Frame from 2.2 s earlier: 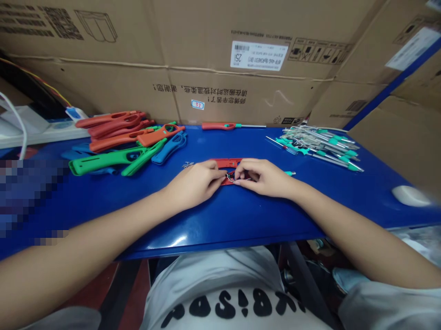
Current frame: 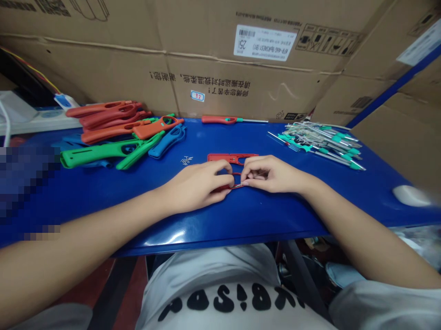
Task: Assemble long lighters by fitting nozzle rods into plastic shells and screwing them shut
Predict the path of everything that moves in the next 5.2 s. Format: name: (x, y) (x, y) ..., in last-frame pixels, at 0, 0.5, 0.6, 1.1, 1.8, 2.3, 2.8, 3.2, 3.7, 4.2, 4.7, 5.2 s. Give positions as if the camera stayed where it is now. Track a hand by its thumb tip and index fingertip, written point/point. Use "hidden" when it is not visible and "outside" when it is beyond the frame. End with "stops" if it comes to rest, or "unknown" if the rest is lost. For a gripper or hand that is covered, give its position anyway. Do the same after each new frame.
red lighter shell with nozzle rod: (234, 184) (233, 184) (233, 184) (233, 181) (234, 178) (232, 178) (229, 179) (228, 179) (229, 178) (228, 181) (224, 180) (223, 181)
teal plastic trigger: hidden hidden hidden hidden hidden hidden (270, 161) (268, 164) (255, 163) (239, 172) (235, 177) (232, 179)
left hand: (227, 190)/(230, 189) (227, 190)/(229, 189) (228, 191)/(229, 189) (226, 188)/(230, 186) (227, 183)/(231, 185) (227, 185)/(228, 185) (228, 189)/(226, 181) (225, 185)/(227, 175) (222, 182)/(222, 184) (223, 187)/(225, 191) (223, 187)/(224, 180) (225, 189)/(226, 179)
right hand: (244, 183)/(244, 186) (251, 185)/(245, 187) (251, 184)/(247, 187) (255, 187)/(244, 183) (306, 146)/(302, 141) (306, 136)/(307, 135) (270, 153)/(269, 154) (268, 167)/(268, 163) (257, 171)/(262, 168) (246, 175)/(246, 177) (246, 176)/(244, 179) (241, 179)/(241, 181)

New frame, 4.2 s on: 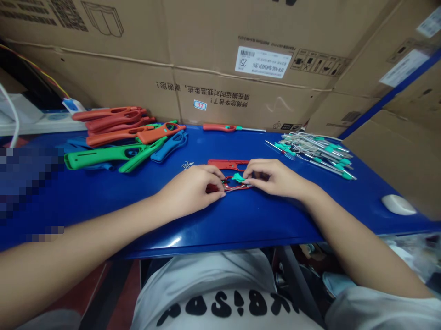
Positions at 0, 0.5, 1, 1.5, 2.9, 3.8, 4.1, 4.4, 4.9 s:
teal plastic trigger: (238, 178) (234, 183) (232, 184) (231, 184) (230, 184) (233, 180) stops
left hand: (223, 192)/(224, 196) (222, 192)/(224, 185) (225, 194)/(225, 184) (224, 194)/(226, 184) (221, 187)/(226, 184) (224, 186)/(233, 175) (221, 186)/(232, 179) (220, 187)/(229, 183) (220, 189)/(230, 189)
right hand: (245, 181)/(245, 183) (245, 182)/(242, 185) (240, 184)/(240, 187) (243, 185)/(241, 190) (245, 188)/(249, 185) (251, 188)/(253, 186) (250, 187)/(247, 182) stops

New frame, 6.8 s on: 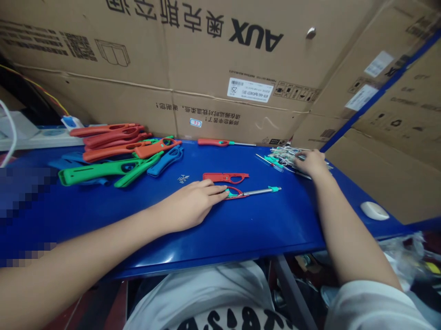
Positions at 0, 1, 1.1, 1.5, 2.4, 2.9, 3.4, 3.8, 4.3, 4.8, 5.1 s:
thin white plastic rod: hidden (293, 145) (263, 148) (215, 176) (216, 183) (218, 184) (217, 186) stops
left hand: (213, 202)/(230, 196) (224, 198)/(232, 186) (227, 193)/(231, 178) (223, 177)/(225, 171) (215, 181)/(224, 188) (224, 183)/(222, 183) (225, 184)/(223, 185) (225, 185)/(223, 185) (226, 185)/(224, 187) (228, 190)/(225, 184) (226, 191)/(224, 187)
right hand: (294, 159)/(295, 157) (290, 145)/(292, 145) (268, 146)/(271, 146) (224, 179)/(226, 176) (227, 196)/(232, 192) (228, 188)/(228, 187) (229, 184)/(228, 186) (229, 184)/(228, 186) (225, 186)/(228, 187) (226, 183)/(230, 184) (226, 181)/(231, 185)

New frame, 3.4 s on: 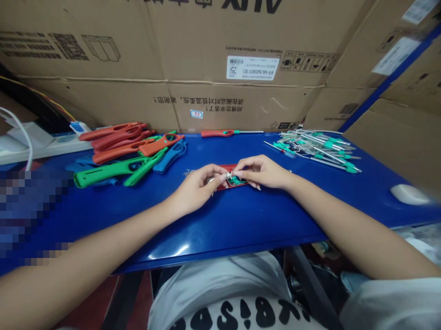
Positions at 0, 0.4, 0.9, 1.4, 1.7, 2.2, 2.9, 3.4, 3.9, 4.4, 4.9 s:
left hand: (230, 175)/(229, 177) (230, 177)/(229, 177) (231, 176)/(230, 179) (234, 181)/(231, 176) (232, 183)/(230, 178) (232, 183)/(231, 180) (232, 180)/(232, 179) (233, 180)/(233, 179) (233, 181)/(232, 180) (233, 180)/(232, 180) (223, 184)/(221, 183)
right hand: (234, 175)/(234, 177) (234, 175)/(234, 177) (231, 178)/(234, 178) (231, 174)/(236, 175) (231, 173)/(238, 176) (229, 176)/(237, 178) (229, 172)/(239, 174) (230, 173)/(240, 176) (231, 174)/(238, 175) (229, 174)/(238, 175) (234, 158)/(238, 168)

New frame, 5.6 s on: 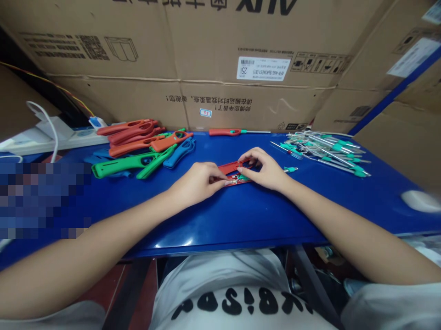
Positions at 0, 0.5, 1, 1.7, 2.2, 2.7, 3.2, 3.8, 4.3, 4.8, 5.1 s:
left hand: (229, 183)/(231, 183) (232, 183)/(230, 183) (232, 183)/(231, 184) (229, 180)/(228, 184) (231, 184)/(228, 183) (230, 183)/(231, 183) (230, 182)/(229, 182) (232, 188)/(245, 181) (231, 186)/(244, 182) stops
right hand: (239, 169)/(240, 164) (235, 178)/(236, 166) (235, 177)/(236, 167) (239, 178)/(237, 169) (240, 179)/(237, 172) (238, 177)/(237, 171) (242, 173)/(239, 170) (254, 180)/(247, 179) (252, 179)/(251, 180) (251, 180)/(247, 184) (252, 179)/(247, 183)

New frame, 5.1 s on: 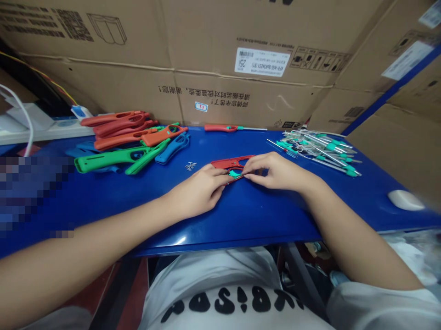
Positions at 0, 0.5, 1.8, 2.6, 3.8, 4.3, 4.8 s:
red lighter shell cover half: (229, 163) (229, 163) (229, 163) (229, 162) (228, 175) stops
left hand: (225, 185)/(238, 182) (225, 185)/(238, 182) (222, 178)/(223, 177) (219, 171)/(221, 171) (217, 184)/(222, 179) (218, 184)/(221, 178) (216, 182)/(217, 180)
right hand: (248, 177)/(242, 181) (247, 179)/(239, 180) (244, 175)/(243, 175) (254, 165)/(245, 164) (241, 181)/(236, 171) stops

